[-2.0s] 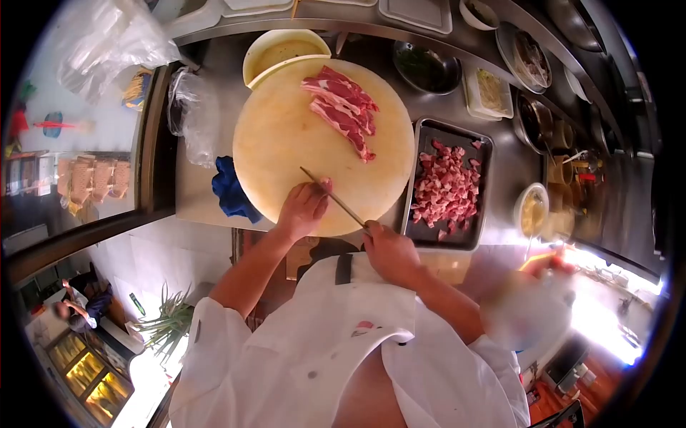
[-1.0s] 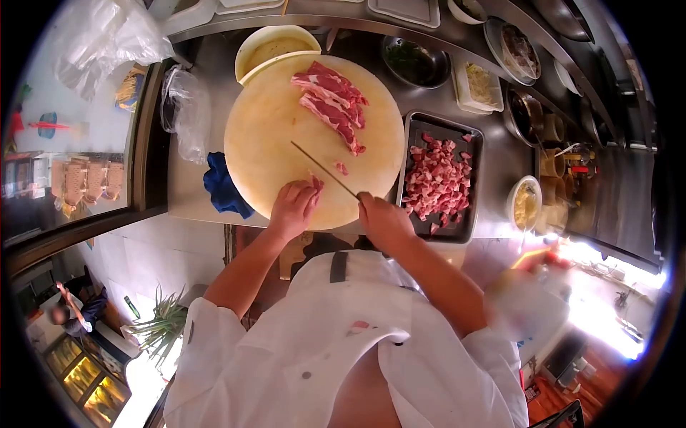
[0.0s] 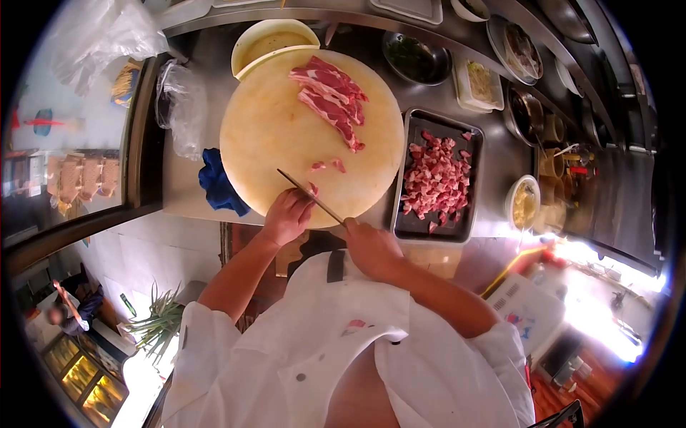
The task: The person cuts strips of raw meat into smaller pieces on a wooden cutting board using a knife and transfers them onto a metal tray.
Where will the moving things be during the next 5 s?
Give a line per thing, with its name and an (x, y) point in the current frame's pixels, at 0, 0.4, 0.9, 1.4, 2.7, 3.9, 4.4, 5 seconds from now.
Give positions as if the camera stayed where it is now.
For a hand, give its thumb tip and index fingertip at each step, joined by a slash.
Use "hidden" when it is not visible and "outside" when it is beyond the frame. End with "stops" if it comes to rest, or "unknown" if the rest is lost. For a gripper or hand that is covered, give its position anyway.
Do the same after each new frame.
cleaver with dark blade: (316, 200) (293, 165) (310, 205) (327, 170) (453, 191) (388, 193) (376, 185) (368, 183)
short strip of raw meat: (312, 190) (310, 195) (309, 200) (301, 200) hidden hidden hidden hidden
long fatty strip of raw meat: (331, 114) (331, 114) (331, 114) (331, 114) (328, 121) (295, 181) (299, 180) (290, 176)
left hand: (310, 205)/(313, 196) (309, 207)/(311, 202) (302, 211)/(308, 201) (307, 202)/(300, 196) (304, 127)/(301, 111) (285, 190)/(284, 174) (276, 178)/(265, 171) (241, 148)/(238, 143)
right hand: (356, 241)/(356, 233) (323, 192)/(326, 187) (345, 242)/(347, 234) (358, 205)/(359, 197) (456, 230)/(455, 229) (404, 228)/(405, 225) (402, 219)/(406, 215) (395, 215)/(397, 210)

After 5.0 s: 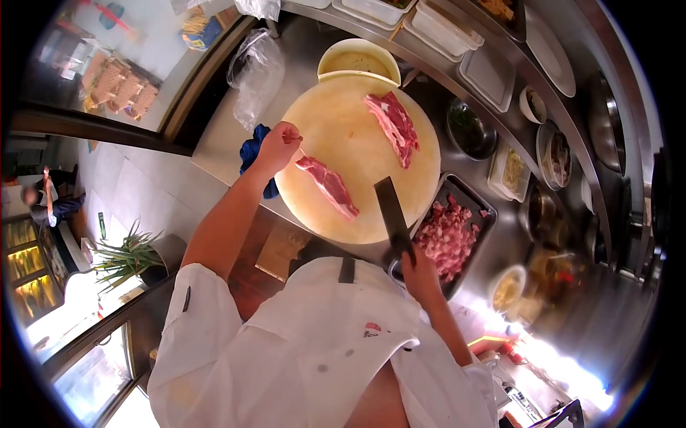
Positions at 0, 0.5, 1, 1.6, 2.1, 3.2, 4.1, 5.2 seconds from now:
cleaver with dark blade: (393, 219) (395, 220) (362, 192) (346, 185) (361, 185) (333, 181) (334, 181) (316, 161)
left hand: (298, 140)/(296, 134) (288, 150)/(291, 140) (325, 191)/(328, 183) (328, 189)/(330, 181) (320, 184)/(316, 171) (321, 182)/(322, 174) stops
right hand: (406, 254)/(408, 251) (406, 256)/(410, 249) (382, 226)/(385, 220) (369, 219)/(372, 214) (382, 220)/(384, 214) (362, 215)/(366, 214) (364, 219)/(365, 210) (343, 197)/(346, 192)

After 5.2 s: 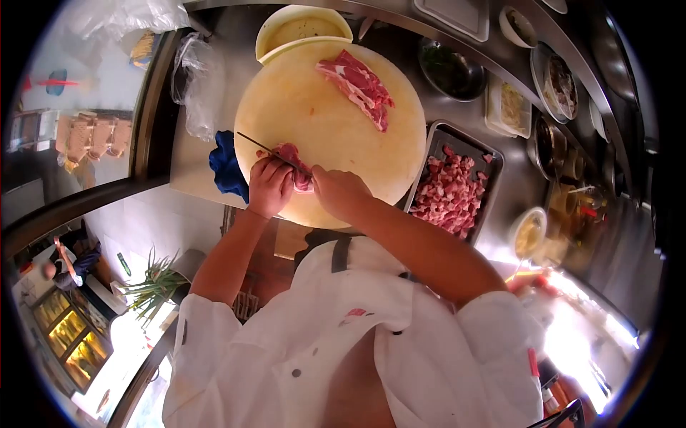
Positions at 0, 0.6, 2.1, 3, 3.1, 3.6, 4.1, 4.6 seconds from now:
cleaver with dark blade: (279, 156) (383, 211) (376, 179) (340, 206) (351, 213) (393, 214) (417, 217) (375, 198)
long fatty strip of raw meat: (294, 173) (306, 179) (285, 174) (271, 204) (250, 204) (296, 108) stops
thin curved strip of raw meat: hidden hidden (340, 165) (348, 155) (348, 155) (348, 155) (362, 158) (315, 179)
left hand: (289, 173)/(291, 166) (290, 178)/(290, 171) (260, 179)/(268, 170) (250, 222)/(251, 211) (239, 210)/(239, 201) (301, 147)/(310, 132) (344, 163)/(350, 154) (282, 199)/(291, 187)
right hand: (318, 186)/(321, 179) (414, 243)/(414, 239) (399, 211)/(404, 207) (369, 241)/(373, 238) (379, 244)/(383, 240) (410, 254)/(414, 253) (422, 255)/(426, 258) (394, 237)/(399, 236)

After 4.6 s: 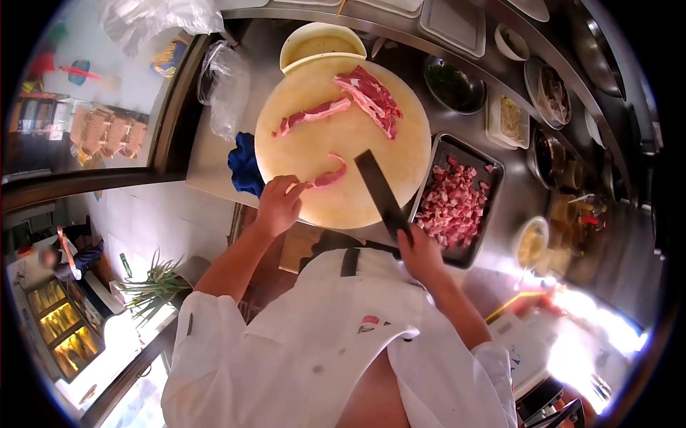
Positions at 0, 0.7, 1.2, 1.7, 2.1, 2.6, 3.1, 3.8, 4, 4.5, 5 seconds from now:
cleaver with dark blade: (384, 197) (328, 168) (420, 214) (473, 260) (387, 203) (343, 190) (330, 178) (328, 187) (307, 175) (350, 191) (332, 204)
thin curved strip of raw meat: (329, 178) (336, 167) (345, 169) (337, 174) (331, 179) (331, 177) (333, 180) (322, 180) (320, 180) (315, 184) (312, 189)
left hand: (297, 195)/(307, 183) (332, 184)/(338, 177) (337, 168)/(339, 159) (387, 172)/(391, 166) (324, 188)/(329, 183) (326, 185)/(336, 176) (323, 188)/(329, 181) (319, 191)/(322, 185) (318, 190)/(322, 186) (308, 192)/(307, 183) (306, 199)/(314, 189)
right hand: (401, 233)/(405, 234) (361, 202)/(365, 197) (436, 251)/(438, 246) (461, 291)/(459, 292) (403, 240)/(406, 242) (375, 221)/(380, 219) (368, 212)/(368, 204) (367, 219)/(368, 213) (343, 202)/(347, 200) (379, 220)/(383, 217) (357, 237)/(364, 236)

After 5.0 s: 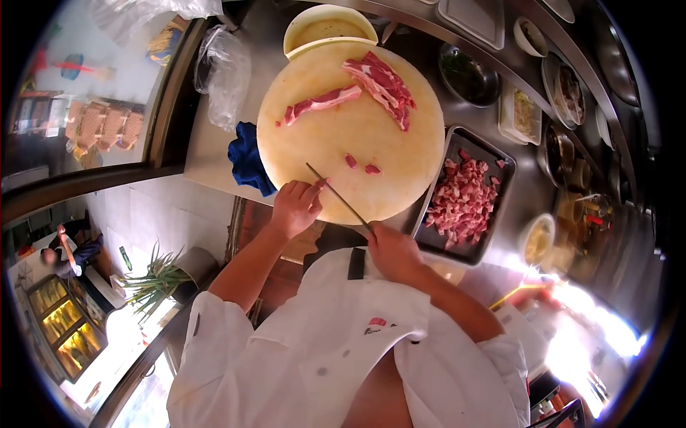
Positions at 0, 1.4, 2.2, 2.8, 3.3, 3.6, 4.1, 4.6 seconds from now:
cleaver with dark blade: (342, 200) (373, 206) (353, 222) (338, 209) (451, 241) (501, 266) (509, 274) (428, 217)
thin curved strip of raw meat: (320, 184) (305, 186) (311, 196) (297, 223) hidden hidden hidden hidden
left hand: (313, 194)/(322, 184) (292, 194)/(290, 186) (308, 205)/(304, 196) (301, 224)/(299, 220) (339, 160)/(330, 151) (396, 180)/(396, 178) (495, 223)/(514, 210) (293, 120)/(287, 107)
right hand: (369, 236)/(376, 234) (394, 245)/(400, 247) (382, 254)/(386, 252) (366, 239)/(366, 234) (459, 275)/(459, 271) (492, 294)/(488, 295) (495, 299)/(489, 300) (429, 259)/(430, 261)

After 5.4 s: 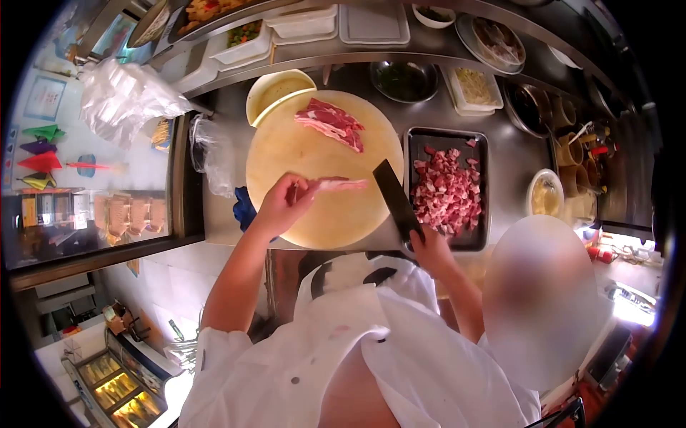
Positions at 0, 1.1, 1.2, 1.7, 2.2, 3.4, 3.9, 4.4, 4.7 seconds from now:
cleaver with dark blade: (399, 204) (352, 198) (346, 192) (365, 203) (347, 202) (318, 183) (334, 197) (308, 179) (323, 202)
long fatty strip of raw meat: (327, 186) (335, 190) (339, 187) (336, 194) (335, 192) (331, 195) (326, 201) stops
small chunk of raw meat: hidden hidden hidden (376, 206) (391, 197) stops
left hand: (312, 196)/(303, 190) (336, 197)/(347, 186) (334, 200)/(345, 186) (325, 201)/(337, 191) (326, 202)/(340, 191) (326, 205)/(333, 199) (320, 206)/(329, 199) stops
right hand: (413, 233)/(418, 234) (383, 231)/(387, 228) (378, 226)/(378, 220) (393, 230)/(396, 229) (382, 235)/(382, 230) (350, 216)/(352, 211) (370, 229)/(371, 224) (338, 209)/(342, 207) (360, 235)/(361, 227)

